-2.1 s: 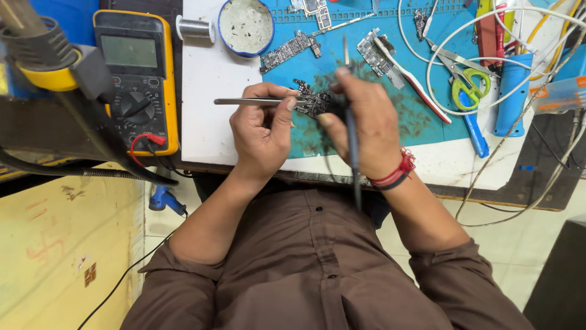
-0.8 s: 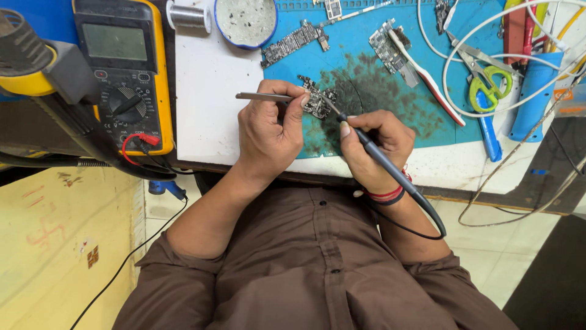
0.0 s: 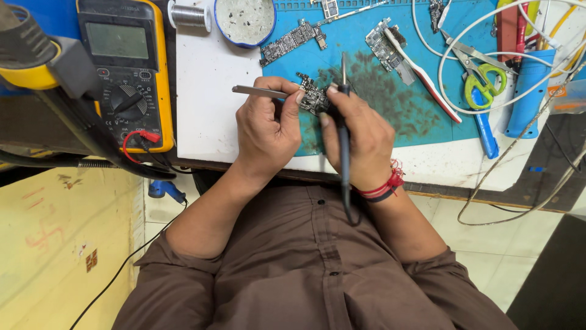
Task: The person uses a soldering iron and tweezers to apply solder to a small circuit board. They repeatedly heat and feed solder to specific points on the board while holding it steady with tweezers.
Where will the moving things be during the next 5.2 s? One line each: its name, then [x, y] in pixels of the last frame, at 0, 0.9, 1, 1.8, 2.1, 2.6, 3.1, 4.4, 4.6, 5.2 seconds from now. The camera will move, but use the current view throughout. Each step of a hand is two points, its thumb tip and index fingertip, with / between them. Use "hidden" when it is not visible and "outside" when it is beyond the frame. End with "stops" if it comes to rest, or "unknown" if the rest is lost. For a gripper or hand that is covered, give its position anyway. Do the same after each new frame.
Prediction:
grey-blue soldering iron: [344, 136] [377, 162] [377, 162] [373, 160] [374, 160] [367, 164] [383, 163] [377, 162] stops
metal tweezers: [267, 93] [272, 92] [272, 93] [273, 93] [269, 92] [253, 96] [256, 95] [272, 95] stops
right hand: [327, 116]/[335, 93] [341, 124]/[347, 127] [342, 124]/[348, 127] [339, 125]/[345, 127] [340, 124]/[344, 125] [335, 126]/[338, 128] [347, 129]/[351, 130] stops

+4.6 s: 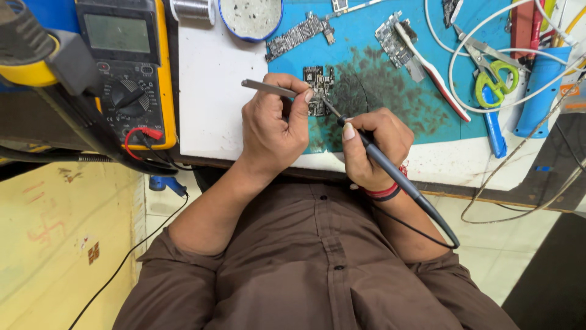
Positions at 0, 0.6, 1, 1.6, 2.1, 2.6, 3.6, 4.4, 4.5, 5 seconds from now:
grey-blue soldering iron: [382, 160] [381, 161] [381, 165] [380, 156] [378, 156] [379, 150] [391, 136] [392, 152] stops
metal tweezers: [277, 91] [275, 91] [275, 91] [278, 91] [278, 91] [277, 90] [265, 82] [278, 89] stops
left hand: [307, 90]/[302, 89] [308, 91]/[302, 90] [308, 91]/[303, 90] [309, 89]/[304, 86] [310, 89]/[304, 87] [309, 87]/[303, 86] [302, 82]/[297, 77] [312, 89]/[307, 87] stops
right hand: [348, 122]/[353, 125] [348, 123]/[352, 126] [349, 126]/[353, 127] [348, 120]/[355, 119] [348, 120]/[353, 120] [352, 111]/[357, 97] [365, 103]/[380, 89] [356, 122]/[363, 124] stops

